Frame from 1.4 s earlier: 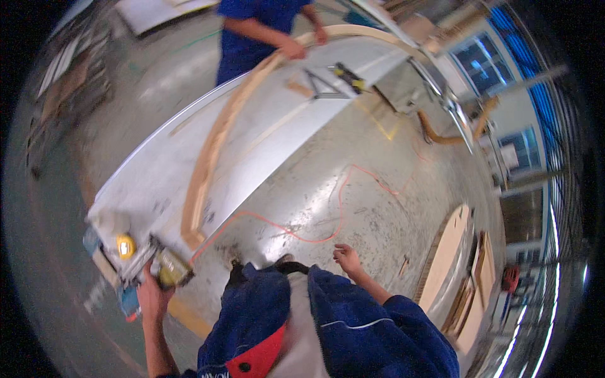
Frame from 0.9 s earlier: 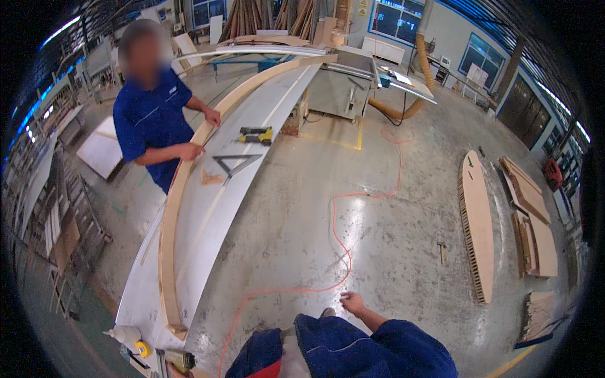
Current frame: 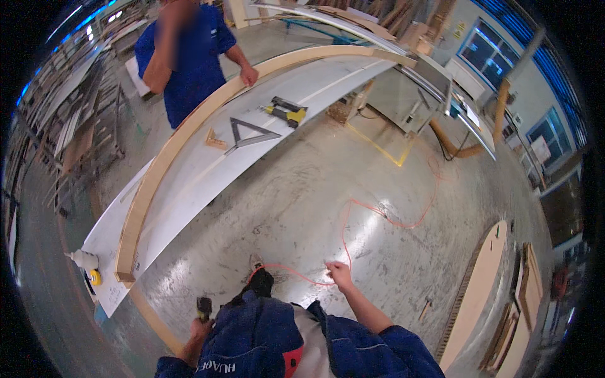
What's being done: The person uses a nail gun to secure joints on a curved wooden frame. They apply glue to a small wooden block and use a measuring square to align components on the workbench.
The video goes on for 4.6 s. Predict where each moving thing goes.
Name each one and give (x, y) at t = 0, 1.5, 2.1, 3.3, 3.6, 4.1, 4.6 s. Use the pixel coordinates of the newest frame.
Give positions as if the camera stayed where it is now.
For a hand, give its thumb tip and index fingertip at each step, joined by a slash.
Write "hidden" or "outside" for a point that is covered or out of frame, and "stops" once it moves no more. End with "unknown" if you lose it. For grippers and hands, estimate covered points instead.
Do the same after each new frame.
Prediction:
large yellow nail gun: (203, 310) (203, 183) (198, 183) (206, 178) stops
curved wooden frame: (210, 105) (210, 105) (210, 105) (213, 91) (221, 89) (233, 83) (207, 101)
orange air hose: (302, 276) (229, 199) (247, 192) (198, 251) (197, 247) (163, 272) (207, 252)
left hand: (213, 321)/(205, 322) (203, 216)/(190, 206) (196, 213)/(194, 214) (144, 198)/(136, 202) (138, 204)/(130, 208) (132, 218)/(125, 223) (118, 260)/(113, 266)
right hand: (328, 266)/(326, 266) (220, 153)/(220, 143) (213, 169)/(222, 161) (215, 172)/(222, 161) (214, 169)/(223, 159) (214, 122)/(226, 117) (191, 144)/(200, 129)

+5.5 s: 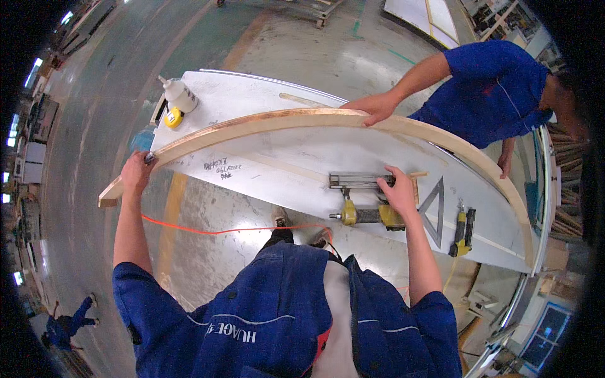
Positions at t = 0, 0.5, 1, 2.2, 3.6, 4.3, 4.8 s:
curved wooden frame: (354, 118) (347, 120) (292, 114) (437, 132) stops
white glue bottle: (180, 94) (180, 94) (180, 94) (184, 93) (413, 262) (422, 258) (428, 257)
orange air hose: (213, 232) (221, 203) (192, 228) (224, 196) (374, 309) (389, 293) (378, 282)
left hand: (156, 160)/(149, 156) (184, 151)/(180, 141) (154, 149)/(152, 142) (192, 91)/(177, 91) (402, 272)/(404, 258) (401, 272)/(399, 261) (405, 243)/(398, 240)
right hand: (380, 181)/(388, 168) (387, 147)/(395, 132) (381, 124)/(386, 108) (347, 193)/(348, 179) (390, 279)/(408, 247) (404, 263)/(419, 245) (412, 260)/(423, 244)

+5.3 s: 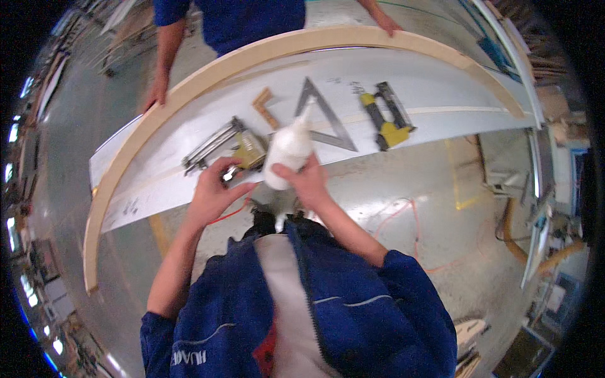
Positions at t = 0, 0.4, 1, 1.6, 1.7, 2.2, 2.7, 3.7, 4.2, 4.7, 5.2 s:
small yellow nail gun: (386, 116) (386, 116) (386, 116) (393, 114) (387, 146) (339, 228) (283, 242) (156, 179) (155, 178) (158, 172) (158, 172)
white glue bottle: (289, 151) (287, 141) (283, 150) (281, 150) (281, 150) (281, 150) (281, 150) (281, 150) (281, 150) (281, 150) (235, 140)
L-shaped wooden block: (264, 108) (264, 108) (264, 108) (264, 108) (264, 108) (264, 108) (264, 108) (264, 108) (264, 108) (296, 98) (333, 120)
orange air hose: (230, 214) (236, 214) (240, 219) (321, 183) (315, 183) (269, 194) (265, 205) (243, 196) (231, 194) stops
left hand: (250, 185)/(240, 163) (244, 187)/(239, 174) (249, 192)/(248, 185) (280, 204)/(283, 195) (301, 210)/(301, 199) (311, 244)/(304, 234) (260, 269)/(246, 260) (152, 209)/(145, 194) (154, 212)/(147, 192) (291, 175)/(268, 141) (244, 160)/(228, 139)
right hand: (272, 168)/(287, 141) (274, 156)/(292, 129) (275, 171)/(287, 136) (391, 126)/(398, 119) (391, 163)/(395, 150) (339, 237)/(338, 226) (285, 250)/(279, 241) (317, 196)/(320, 184) (266, 114)/(272, 102) (299, 112)/(302, 106) (334, 135)/(333, 121)

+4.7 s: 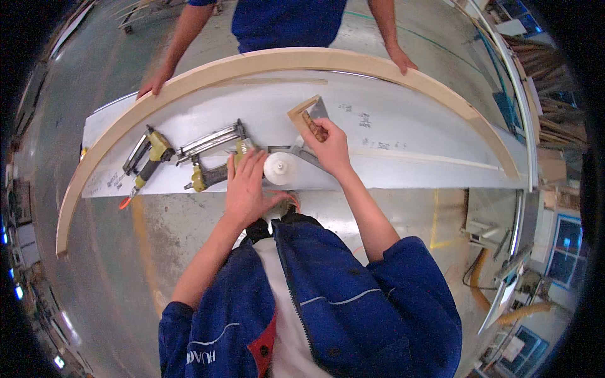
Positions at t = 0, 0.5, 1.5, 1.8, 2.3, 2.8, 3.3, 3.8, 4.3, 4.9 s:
white glue bottle: (280, 168) (237, 148) (105, 271) (90, 291) (136, 252) (141, 249) (142, 215) (188, 195) (175, 184) (193, 200)
L-shaped wooden block: (307, 119) (337, 153) (221, 227) (203, 261) (257, 248) (310, 205) (326, 191) (330, 192) (341, 187) (363, 179)
left hand: (281, 193)/(268, 155) (242, 172)/(230, 144) (98, 292)/(96, 252) (98, 315)/(79, 264) (147, 264)/(123, 223) (145, 272)/(123, 204) (156, 240)/(136, 164) (185, 225)/(184, 165) (163, 211)/(173, 157) (172, 240)/(187, 160)
right hand: (306, 133)/(310, 127) (334, 166)/(336, 152) (236, 229)/(232, 221) (215, 267)/(204, 234) (267, 253)/(245, 207) (315, 196)/(301, 180) (330, 180)/(312, 181) (333, 180)/(314, 180) (341, 176)/(326, 168) (360, 170)/(348, 162)

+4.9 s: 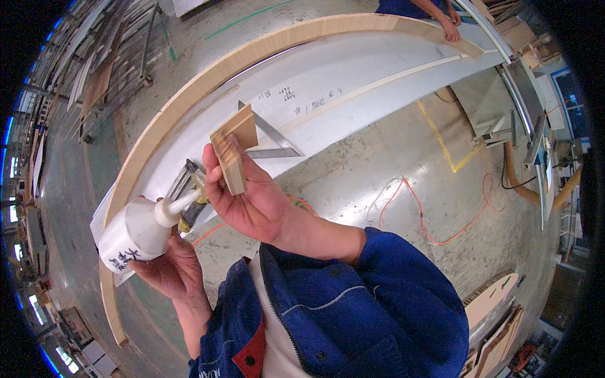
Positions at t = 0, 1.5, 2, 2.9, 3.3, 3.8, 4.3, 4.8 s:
white glue bottle: (138, 232) (94, 179) (128, 202) (156, 218) (163, 224) (170, 227) (175, 231) (196, 253)
L-shaped wooden block: (232, 146) (222, 81) (221, 87) (297, 144) (287, 164) (281, 174) (280, 171) (280, 163)
left hand: (133, 264)/(132, 210) (69, 251)/(86, 144) unknown
right hand: (242, 140)/(221, 142) (223, 61)/(171, 52) (215, 67)/(168, 56) (298, 135)/(272, 127) (288, 151)/(266, 143) (280, 163)/(256, 148) (280, 158)/(260, 145) (278, 156)/(256, 147)

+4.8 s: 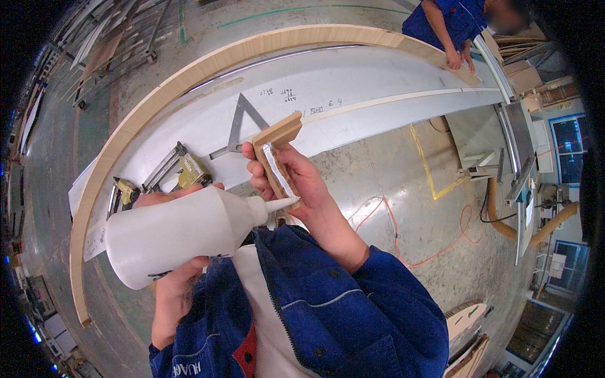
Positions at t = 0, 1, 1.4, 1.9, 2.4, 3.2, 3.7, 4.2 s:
white glue bottle: (180, 233) (171, 214) (180, 240) (174, 219) (175, 239) (162, 210) (131, 193) (139, 183)
L-shaped wooden block: (275, 159) (281, 156) (281, 151) (279, 156) (280, 157) (283, 161) (284, 166) (282, 175)
left hand: (213, 264)/(171, 193) (200, 242)/(155, 175) (213, 268)/(166, 193) (207, 247)/(158, 173) (222, 264)/(160, 196) (209, 234)/(148, 162) (156, 201)/(125, 157) (156, 194)/(134, 154)
right hand: (275, 151)/(255, 138) (283, 140)/(262, 125) (285, 135)/(257, 131) (281, 145)/(263, 123) (284, 142)/(263, 124) (287, 150)/(261, 139) (290, 152)/(268, 153) (284, 160)/(258, 151)

